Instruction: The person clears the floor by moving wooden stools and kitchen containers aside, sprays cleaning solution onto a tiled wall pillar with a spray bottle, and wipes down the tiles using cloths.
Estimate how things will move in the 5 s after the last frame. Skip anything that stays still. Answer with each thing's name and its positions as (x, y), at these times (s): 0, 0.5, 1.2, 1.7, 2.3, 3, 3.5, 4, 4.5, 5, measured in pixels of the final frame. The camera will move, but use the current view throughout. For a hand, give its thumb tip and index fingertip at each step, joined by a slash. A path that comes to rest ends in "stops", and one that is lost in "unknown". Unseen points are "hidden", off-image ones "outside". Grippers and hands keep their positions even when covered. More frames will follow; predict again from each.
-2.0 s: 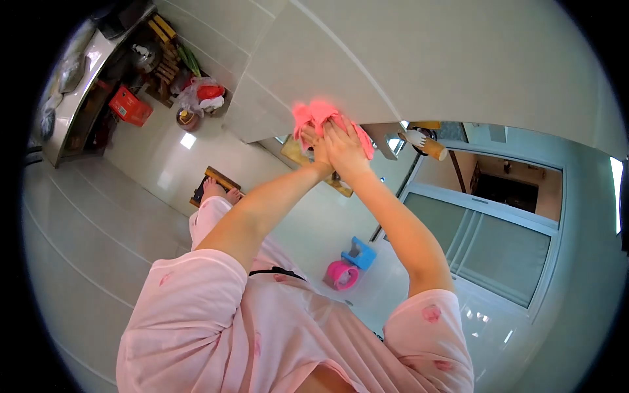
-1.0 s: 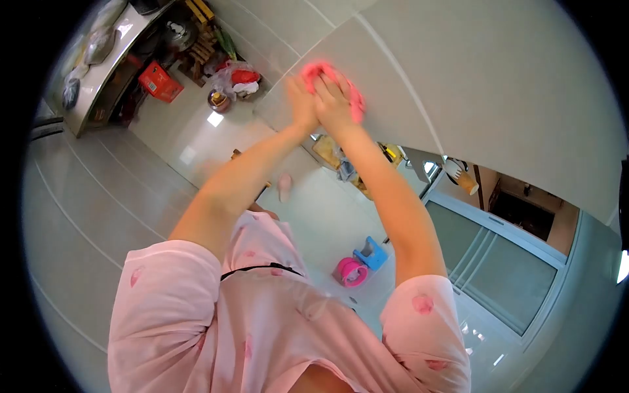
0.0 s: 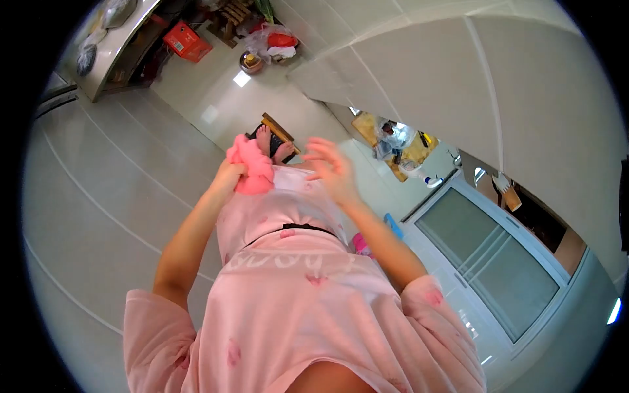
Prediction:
pink cloth: (251, 165) (198, 163) (178, 196) (335, 199) (408, 203) (421, 159) stops
grey-blue checked cloth: (384, 151) (384, 151) (384, 151) (384, 151) (395, 148) (317, 209) (299, 210) (317, 173) (288, 103) (249, 58)
white spray bottle with blue nozzle: (421, 177) (421, 177) (421, 177) (421, 177) (421, 177) (421, 178) (402, 209) (343, 167) (321, 110) (266, 46)
left hand: (247, 170)/(252, 155) (194, 167)/(195, 161) (177, 199)/(177, 188) (343, 209)/(339, 198) (390, 156)/(387, 142) (318, 206)/(317, 200) (289, 206)/(299, 200) (308, 167)/(312, 158) (276, 105)/(275, 105) (245, 78)/(253, 60)
right hand: (316, 165)/(308, 147) (339, 153)/(336, 138) (369, 190)/(366, 184) (357, 212)/(357, 191) (407, 207)/(408, 202) (422, 181)/(444, 180) (400, 200)/(410, 195) (333, 177)/(338, 161) (308, 110)/(317, 96) (264, 47)/(255, 46)

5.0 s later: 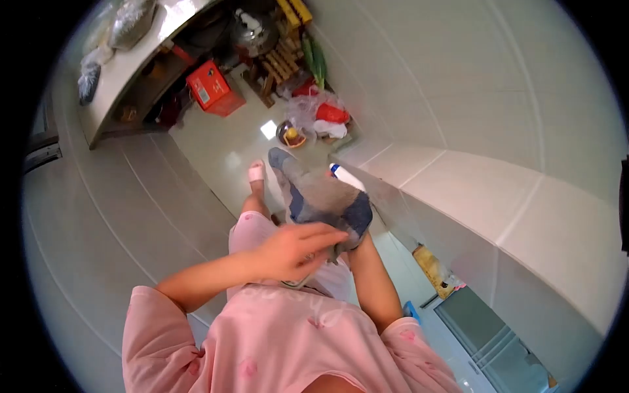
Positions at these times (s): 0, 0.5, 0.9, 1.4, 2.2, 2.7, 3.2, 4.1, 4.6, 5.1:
grey-blue checked cloth: (322, 203) (306, 235) (302, 214) (306, 198) (318, 201) (342, 197) (336, 226) (494, 303) (431, 219) (479, 286)
white spray bottle with blue nozzle: (347, 179) (363, 231) (317, 244) (334, 216) (338, 216) (349, 211) (353, 242) (369, 262) stops
wooden folding stool with black woven seat: (294, 221) (294, 221) (294, 221) (294, 221) (292, 239) (321, 215) hidden hidden hidden hidden
left hand: (320, 256)/(338, 232) (317, 216)/(318, 224) (286, 204)/(295, 198) (288, 206)/(287, 208) (289, 233)/(289, 230) (325, 190)/(336, 188) (328, 225)/(335, 220) (505, 307)/(516, 320) (432, 228)/(436, 229) (476, 285)/(485, 298)
right hand: (344, 181)/(330, 175) (352, 223)/(350, 212) (324, 201)/(321, 198) (323, 210)/(335, 197) (328, 212)/(336, 201) (346, 210)/(356, 199) (342, 237)/(363, 228) (370, 259)/(382, 260) stops

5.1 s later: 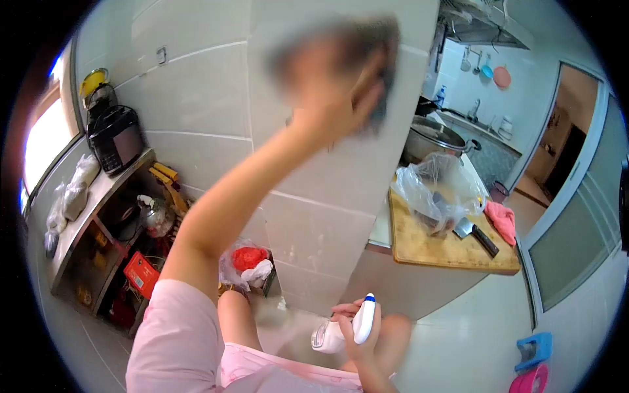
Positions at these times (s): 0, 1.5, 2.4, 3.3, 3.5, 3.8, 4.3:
grey-blue checked cloth: (349, 71) (336, 165) (311, 139) (370, 115) (323, 235) (295, 118) (301, 195)
white spray bottle with blue nozzle: (346, 327) (399, 222) (392, 212) (365, 266) (350, 296) (329, 292) (312, 254)
left hand: (374, 89)/(384, 61) (342, 164)/(349, 154) (324, 130)/(317, 118) (393, 116)/(400, 93) (322, 253)/(335, 252) (306, 92)/(295, 77) (314, 201)/(315, 184)
right hand: (340, 317)/(356, 305) (398, 176)/(422, 177) (393, 160)/(416, 157) (375, 238)/(387, 221) (352, 282)/(365, 258) (326, 270)/(338, 255) (303, 242)/(323, 208)

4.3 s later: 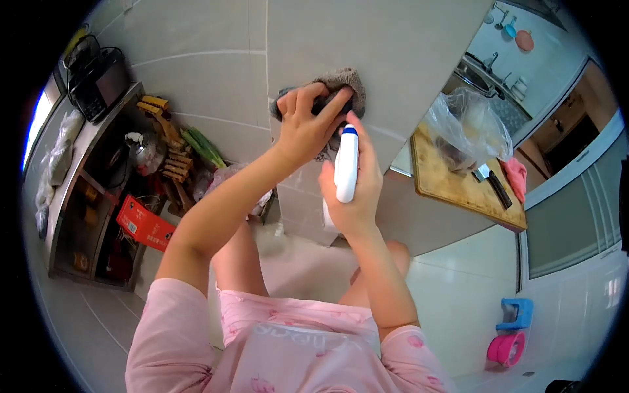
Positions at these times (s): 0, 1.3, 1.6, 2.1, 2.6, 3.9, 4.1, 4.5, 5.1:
grey-blue checked cloth: (326, 106) (299, 58) (306, 155) (291, 130) (401, 89) (371, 130) (291, 117) (340, 126) (287, 140)
white spray bottle with blue nozzle: (342, 177) (334, 126) (331, 216) (327, 225) (339, 218) (358, 242) (345, 243) (334, 250) (321, 247)
left hand: (341, 115)/(346, 95) (302, 54)/(318, 26) (305, 155)/(308, 136) (297, 129)/(280, 103) (418, 89)/(434, 74) (366, 152)/(393, 144) (295, 126)/(316, 118) (348, 144)/(366, 135) (295, 142)/(288, 129)
right hand: (331, 161)/(361, 121) (325, 104)/(352, 52) (329, 201)/(352, 161) (327, 214)/(352, 168) (343, 209)/(380, 160) (361, 231)/(388, 196) (347, 229)/(376, 193) (335, 239)/(366, 201) (325, 236)/(350, 201)

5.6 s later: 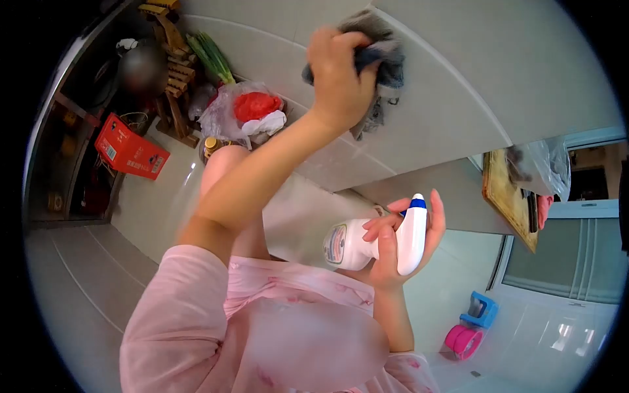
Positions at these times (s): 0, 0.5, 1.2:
grey-blue checked cloth: (364, 67) (335, 88) (338, 101)
white spray bottle with blue nozzle: (378, 241) (354, 195) (332, 141)
left hand: (370, 63)/(364, 40) (342, 87)/(328, 78) (339, 89)/(319, 93)
right hand: (386, 228)/(435, 192) (348, 170)/(379, 140) (324, 142)/(350, 106)

